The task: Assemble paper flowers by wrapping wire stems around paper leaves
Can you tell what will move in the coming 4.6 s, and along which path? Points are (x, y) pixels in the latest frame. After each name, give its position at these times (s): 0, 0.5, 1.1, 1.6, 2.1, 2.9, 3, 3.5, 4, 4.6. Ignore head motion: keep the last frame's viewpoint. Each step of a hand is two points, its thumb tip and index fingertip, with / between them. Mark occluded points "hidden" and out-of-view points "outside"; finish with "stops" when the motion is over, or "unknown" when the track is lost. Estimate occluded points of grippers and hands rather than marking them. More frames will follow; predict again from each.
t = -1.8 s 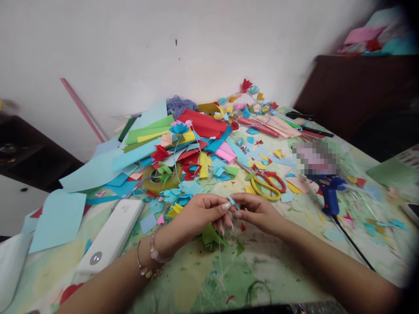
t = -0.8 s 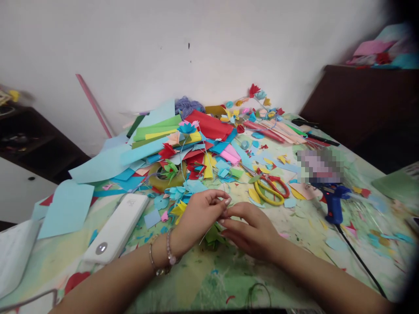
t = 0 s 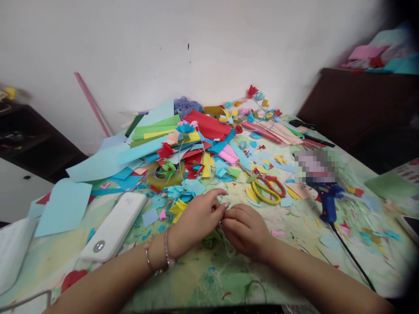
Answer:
thin pale blue wire stem: (222, 222) (234, 204) (232, 218) stops
left hand: (228, 204)/(230, 195) (233, 198)/(232, 206) (232, 213)/(229, 223) (231, 209)/(226, 220) (232, 208)/(228, 220) (234, 210)/(227, 218) (234, 210)/(226, 219) (233, 208)/(224, 214) (233, 212)/(223, 215) (232, 207)/(224, 215)
right hand: (227, 224)/(221, 227) (243, 206)/(246, 207) (243, 215)/(243, 215) (242, 212)/(244, 215) (243, 211)/(245, 214) (245, 205)/(242, 214) (244, 205)/(241, 215) (244, 203)/(239, 212) (244, 209)/(244, 219) (244, 205)/(245, 220)

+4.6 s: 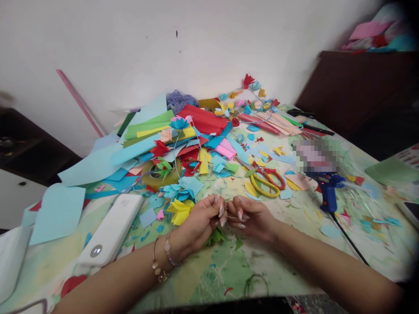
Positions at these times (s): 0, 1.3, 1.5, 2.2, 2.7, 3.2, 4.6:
thin pale blue wire stem: (230, 218) (236, 209) (234, 214) (225, 225) (217, 194) (216, 188) (212, 198)
left hand: (230, 205)/(222, 213) (226, 198)/(223, 208) (228, 200)/(224, 210) (219, 211)/(224, 203) (215, 222)/(212, 216) (201, 208)/(199, 216) (197, 236)/(208, 236)
right hand: (242, 201)/(244, 216) (251, 193)/(251, 209) (253, 192)/(253, 212) (263, 171)/(256, 184) (212, 189)/(220, 180) (218, 183)/(227, 176) (208, 190)/(221, 183)

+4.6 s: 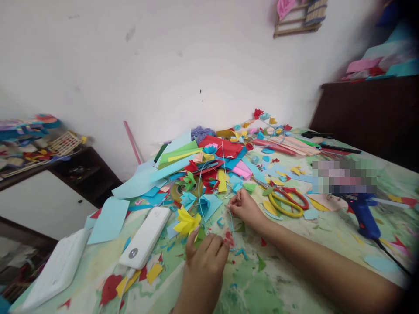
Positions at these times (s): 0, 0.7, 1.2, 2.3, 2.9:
thin pale blue wire stem: (230, 212) (227, 227) (227, 230) (227, 229) (227, 227)
left hand: (217, 247)/(228, 249) (219, 254)/(230, 251) (219, 256)/(228, 245) (229, 281)/(236, 271) (229, 271)/(231, 267)
right hand: (226, 205)/(238, 199) (222, 213)/(234, 204) (225, 209)/(235, 204) (239, 220)/(239, 227) (232, 234)/(222, 225)

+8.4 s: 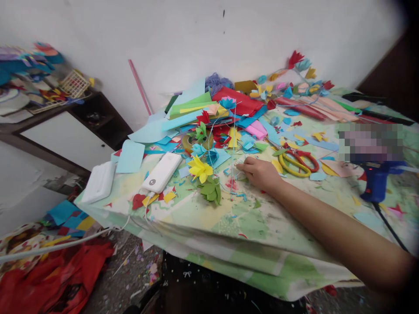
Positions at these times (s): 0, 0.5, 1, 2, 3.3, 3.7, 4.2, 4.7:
right hand: (245, 169)/(236, 167) (241, 167)/(235, 163) (241, 169)/(235, 162) (233, 182)/(225, 173) (238, 187)/(245, 195) (239, 182)/(250, 190) (235, 189)/(245, 197) (240, 185)/(249, 192)

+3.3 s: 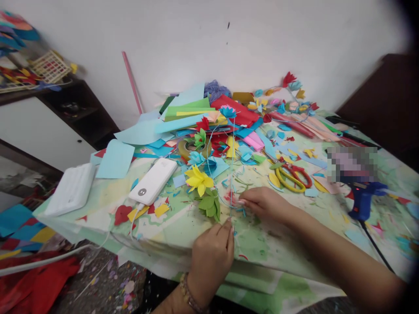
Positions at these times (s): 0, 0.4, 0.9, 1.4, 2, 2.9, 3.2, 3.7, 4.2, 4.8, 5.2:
thin pale blue wire stem: (231, 197) (231, 195) (231, 196) (231, 193) (231, 190) (234, 188) (233, 187) (234, 188) (233, 191) stops
left hand: (231, 230)/(233, 220) (230, 229)/(233, 222) (228, 227)/(229, 216) (224, 221)/(221, 207) (225, 211)/(227, 198) (221, 207)/(228, 205) (223, 208)/(230, 205) (234, 220)/(233, 204) (233, 218)/(232, 205) (233, 217)/(232, 210) (232, 217)/(231, 206)
right hand: (239, 202)/(245, 210) (241, 197)/(250, 206) (237, 206)/(246, 213) (241, 200)/(249, 208) (239, 198)/(245, 204) (239, 203)/(245, 210) (238, 201)/(244, 208) (241, 197)/(249, 206) (241, 191)/(254, 202) (239, 196)/(251, 206) (243, 200)/(248, 206)

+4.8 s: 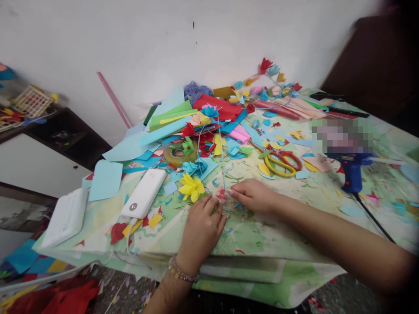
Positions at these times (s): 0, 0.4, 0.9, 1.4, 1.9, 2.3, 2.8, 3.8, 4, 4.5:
left hand: (225, 214)/(224, 207) (225, 215)/(223, 204) (227, 218)/(223, 205) (227, 218)/(222, 204) (225, 217)/(221, 205) (223, 215)/(220, 203) (223, 215)/(221, 202) (218, 214)/(222, 204) stops
right hand: (228, 193)/(242, 200) (230, 196)/(239, 201) (234, 210)/(242, 209) (233, 204)/(237, 204) (229, 209)/(236, 212) (230, 213)/(236, 212) (229, 212)/(235, 211) (231, 200)/(223, 205) (229, 199)/(222, 201) (229, 199)/(223, 201)

